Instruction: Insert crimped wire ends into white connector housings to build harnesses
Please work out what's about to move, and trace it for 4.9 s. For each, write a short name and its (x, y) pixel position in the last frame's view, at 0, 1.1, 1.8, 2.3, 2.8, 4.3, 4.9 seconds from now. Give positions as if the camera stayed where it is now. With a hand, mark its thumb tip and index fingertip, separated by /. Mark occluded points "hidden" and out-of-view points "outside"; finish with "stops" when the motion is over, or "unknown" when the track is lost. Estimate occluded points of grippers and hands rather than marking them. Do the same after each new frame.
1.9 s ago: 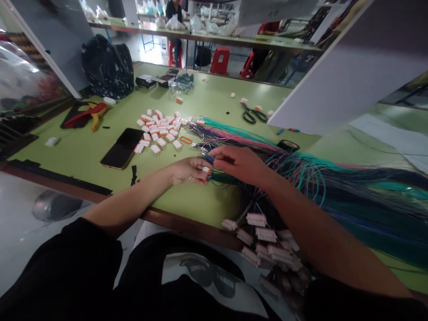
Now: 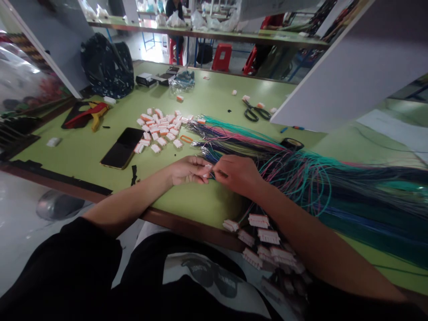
white connector housing: (207, 168) (211, 175) (211, 176) (210, 171) (210, 171) (207, 166) (208, 166)
thin dark crimped wire: hidden hidden (254, 144) (258, 145) (299, 128) (221, 166) (221, 166)
left hand: (211, 172)/(210, 170) (214, 181)/(215, 177) (214, 182)/(215, 178) (213, 177)/(215, 171) (211, 178)/(215, 170) (210, 173)/(211, 166) (213, 174)/(212, 166)
right hand: (218, 169)/(217, 175) (268, 141)/(266, 143) (258, 147)/(254, 148) (261, 146)/(257, 147) (282, 124)/(274, 132) (225, 165)/(222, 168) (224, 167)/(223, 171)

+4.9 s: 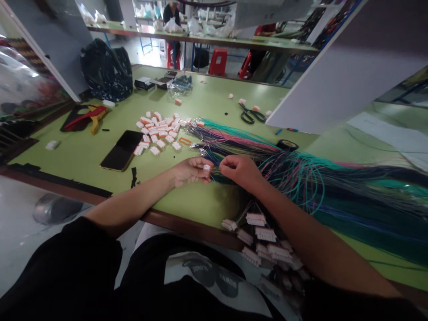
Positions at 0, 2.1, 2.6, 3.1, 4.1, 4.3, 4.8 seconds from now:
thin purple crimped wire: hidden hidden (270, 139) (268, 138) (316, 121) (255, 135) (221, 164)
right hand: (222, 168)/(221, 172) (260, 147)/(257, 148) (266, 140)/(265, 140) (268, 138)/(263, 137) (295, 114)/(283, 124) (255, 137)/(251, 135) (224, 165)/(220, 167)

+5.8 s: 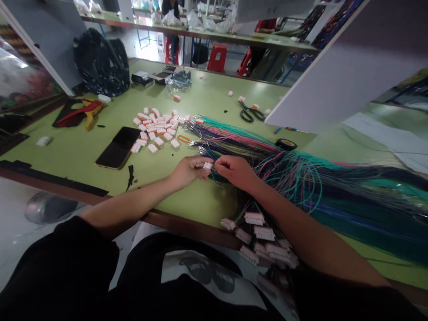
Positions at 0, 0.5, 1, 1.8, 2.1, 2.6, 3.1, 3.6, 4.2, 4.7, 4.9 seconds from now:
white connector housing: (208, 166) (208, 166) (209, 167) (210, 168) (210, 169) (210, 168) (209, 166) (208, 166) (210, 173) stops
thin purple crimped wire: (215, 166) (216, 166) (228, 167) (229, 169) (229, 169) (229, 169) (227, 166) hidden hidden hidden hidden
thin pink crimped wire: hidden hidden hidden (252, 144) (252, 145) (269, 134) (294, 118) (220, 160) (243, 122) hidden hidden
left hand: (212, 172)/(214, 164) (213, 171)/(214, 163) (215, 172)/(215, 164) (218, 174)/(216, 166) (217, 175)/(216, 167) (216, 174)/(216, 166) (214, 171)/(214, 164) (215, 173)/(212, 165) (215, 180)/(214, 172) (217, 184)/(216, 177) (217, 183)/(216, 177)
right hand: (217, 166)/(215, 172) (220, 166)/(217, 169) (243, 144)/(237, 147) (254, 146)/(252, 147) (254, 146)/(253, 148) unknown

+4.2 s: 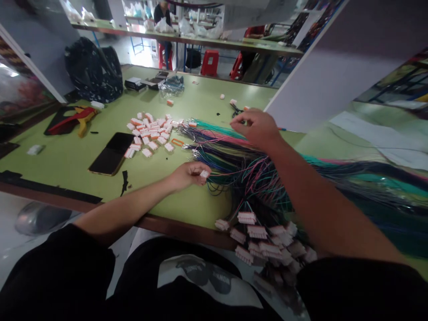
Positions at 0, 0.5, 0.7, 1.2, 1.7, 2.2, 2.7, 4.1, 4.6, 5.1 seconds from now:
white connector housing: (204, 175) (206, 178) (206, 178) (206, 178) (203, 173) (203, 171) (202, 169) (201, 171) (205, 163) hidden
thin teal crimped wire: hidden hidden (253, 136) (263, 131) (245, 142) (216, 158) (214, 166) (208, 170) hidden hidden
left hand: (208, 181)/(208, 173) (210, 185)/(210, 179) (210, 184)/(210, 179) (212, 185)/(210, 178) (209, 180)/(208, 172) (209, 177)/(207, 170) (210, 176)/(205, 168) (210, 175)/(204, 170) (210, 169)/(208, 159) (278, 254)/(277, 246)
right hand: (232, 125)/(231, 126) (254, 133)/(253, 135) (252, 140)/(250, 142) (262, 131)/(264, 132) unknown

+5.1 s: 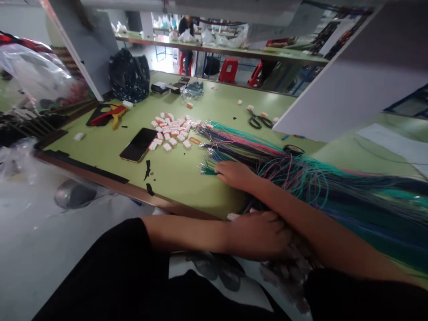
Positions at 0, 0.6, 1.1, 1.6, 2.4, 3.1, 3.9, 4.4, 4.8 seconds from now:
white connector housing: hidden hidden (185, 161) (189, 165) (215, 156) (217, 162) (205, 169) (209, 162) (212, 162)
white connector housing: hidden (174, 142) (182, 152) (184, 157) (189, 148) stops
thin green crimped wire: (217, 172) (222, 169) (218, 163) (222, 162) (228, 163) (223, 166) hidden hidden hidden
left hand: (288, 251)/(287, 245) (180, 156)/(177, 145) (179, 158)/(184, 151) (184, 160)/(187, 157) (216, 163)/(217, 150) (218, 169)/(218, 157) (206, 177)/(209, 166) (214, 169)/(211, 163) (216, 169)/(214, 160)
right hand: (218, 175)/(216, 176) (222, 169)/(224, 171) (219, 167)/(217, 165) (221, 164)/(223, 167) (230, 163)/(231, 167) (227, 168)/(226, 171) (230, 166)/(227, 168) (229, 164)/(230, 165) (223, 167)/(222, 170)

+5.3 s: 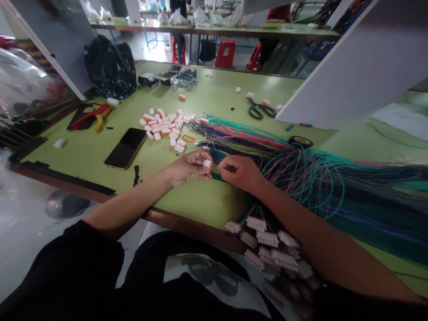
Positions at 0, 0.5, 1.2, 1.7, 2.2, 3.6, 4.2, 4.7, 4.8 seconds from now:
white connector housing: (207, 164) (210, 166) (210, 173) (209, 172) (209, 166) stops
thin blue crimped wire: hidden hidden hidden (234, 160) (229, 154) (219, 167) stops
left hand: (211, 172)/(209, 160) (216, 175)/(210, 164) (216, 181)/(212, 170) (215, 179)/(211, 169) (215, 174)/(210, 166) (214, 174)/(210, 165) (215, 174)/(210, 165) stops
right hand: (223, 171)/(223, 175) (218, 173)/(219, 178) (234, 158)/(230, 159) (238, 161)/(236, 163) (229, 157)/(226, 155) (223, 169)/(221, 174) stops

